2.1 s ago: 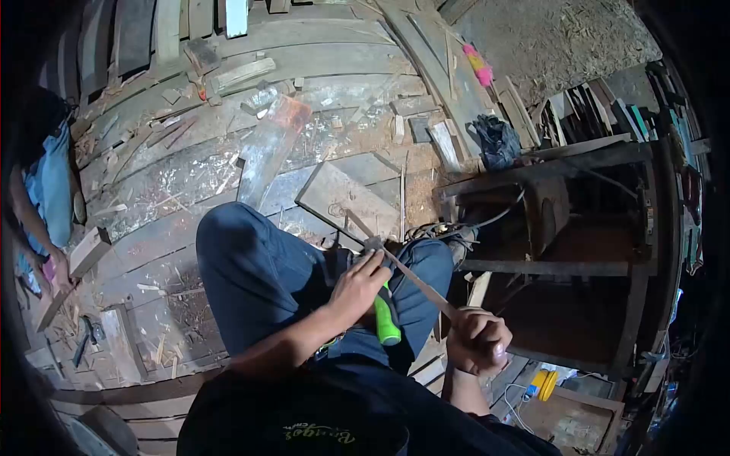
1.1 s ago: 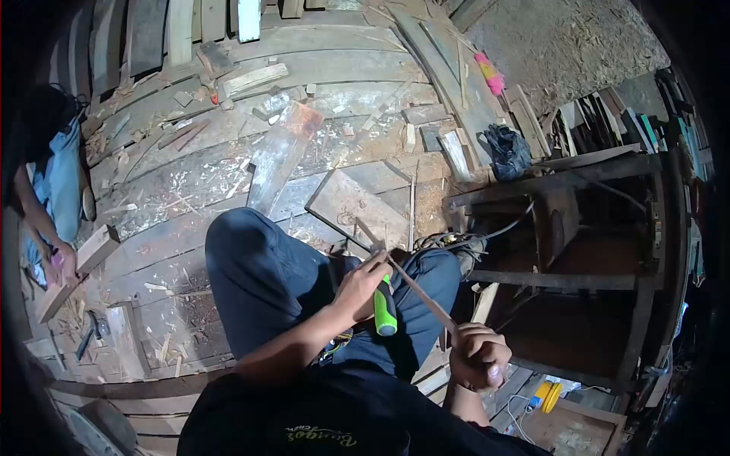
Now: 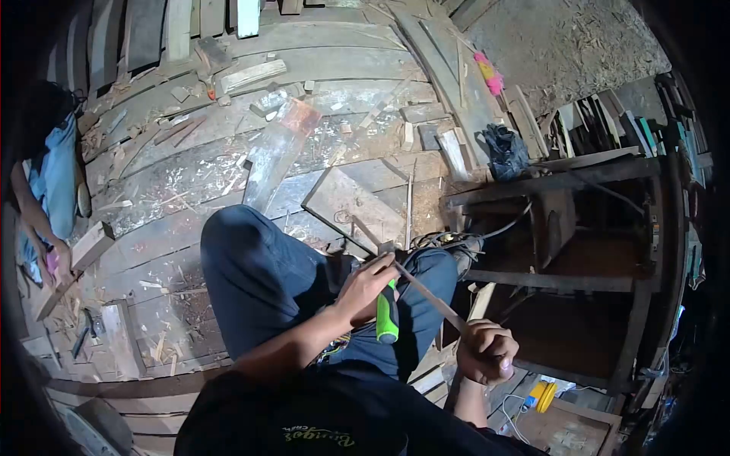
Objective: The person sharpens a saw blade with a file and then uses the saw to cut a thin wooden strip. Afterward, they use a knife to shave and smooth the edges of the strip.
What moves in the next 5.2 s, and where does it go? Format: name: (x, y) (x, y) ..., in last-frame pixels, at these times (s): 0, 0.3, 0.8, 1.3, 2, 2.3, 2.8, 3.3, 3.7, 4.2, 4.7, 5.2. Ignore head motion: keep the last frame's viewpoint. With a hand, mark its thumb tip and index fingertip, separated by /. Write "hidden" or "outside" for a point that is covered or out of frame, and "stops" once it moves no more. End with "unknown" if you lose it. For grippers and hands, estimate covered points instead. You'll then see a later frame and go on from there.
green-handled knife: (386, 302) (374, 288) (377, 287) (380, 290) (379, 282) (380, 275) (371, 267) (361, 261) (372, 281) (375, 283) (378, 282) (377, 289)
left hand: (392, 290)/(391, 279) (383, 277)/(381, 268) (385, 278)/(381, 267) (378, 273)/(382, 267) (381, 271)/(378, 260) (381, 272)/(378, 261) (368, 261)/(373, 254) (364, 265)/(360, 251) (374, 268)/(377, 262) (377, 280)/(379, 269) (385, 279)/(385, 267) (385, 279)/(385, 267)
right hand: (507, 361)/(490, 358) (492, 370)/(482, 362) (495, 368)/(482, 362) (495, 370)/(486, 360) (493, 367)/(480, 362) (500, 363)/(486, 359) (500, 364)/(486, 360) (502, 363)/(486, 358) (501, 365)/(495, 347) (511, 356)/(492, 349) (491, 367)/(484, 361) (495, 358)/(487, 358)

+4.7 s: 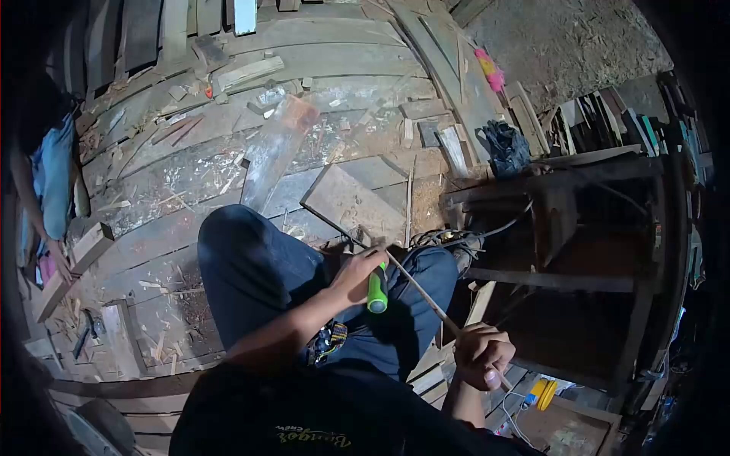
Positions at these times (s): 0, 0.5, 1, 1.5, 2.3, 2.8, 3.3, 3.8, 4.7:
thin wooden strip: (436, 308) (438, 309) (435, 309) (429, 308) (424, 316) (428, 310) (428, 309) (425, 311) (431, 309)
right hand: (489, 371)/(483, 363) (493, 362)/(486, 361) (492, 359)/(480, 362) (488, 363)/(478, 366) (469, 376)/(462, 373) (481, 370)/(471, 368) (482, 368)/(471, 366) (477, 374)/(467, 369) (488, 368)/(473, 368)

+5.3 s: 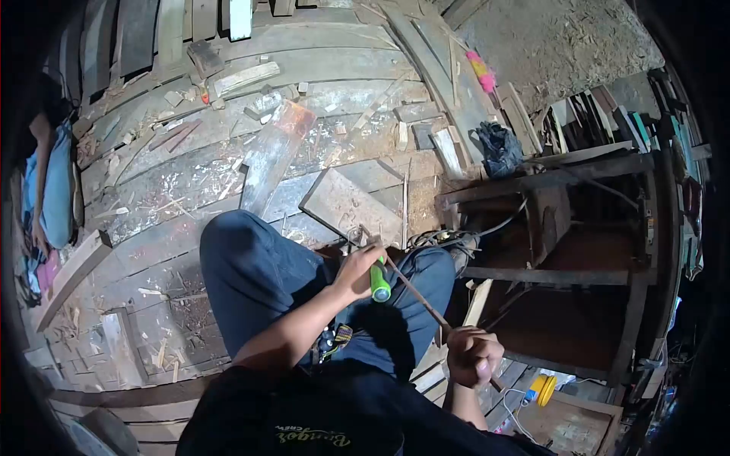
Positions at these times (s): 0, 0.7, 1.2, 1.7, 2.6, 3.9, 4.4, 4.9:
green-handled knife: (376, 274) (379, 278) (383, 282) (378, 282) (373, 278) (375, 272) (326, 226) (374, 271)
thin wooden strip: (432, 310) (434, 312) (435, 320) (441, 307) (438, 311) (449, 298) (456, 272) (444, 298)
left hand: (381, 273)/(383, 263) (378, 270)/(381, 261) (374, 277)/(380, 263) (373, 267)/(381, 247) (379, 269)/(381, 249) (380, 273)/(386, 248) (351, 225)/(352, 217) (383, 269)/(384, 246)
right hand: (484, 364)/(473, 361) (487, 361)/(476, 362) (482, 367)/(469, 366) (497, 355)/(484, 357) (487, 363)/(474, 361) (506, 349)/(494, 345) (537, 333)/(506, 304) (499, 348)/(482, 347)

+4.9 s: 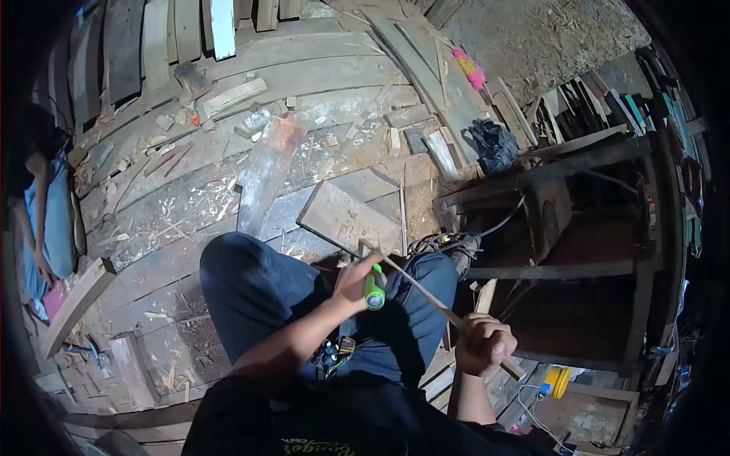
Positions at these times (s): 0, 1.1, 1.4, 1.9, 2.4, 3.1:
right hand: (500, 355)/(485, 353) (510, 349)/(490, 357) (511, 348)/(491, 357) (509, 351)/(491, 357) (513, 347)/(497, 355) (525, 341)/(502, 347)

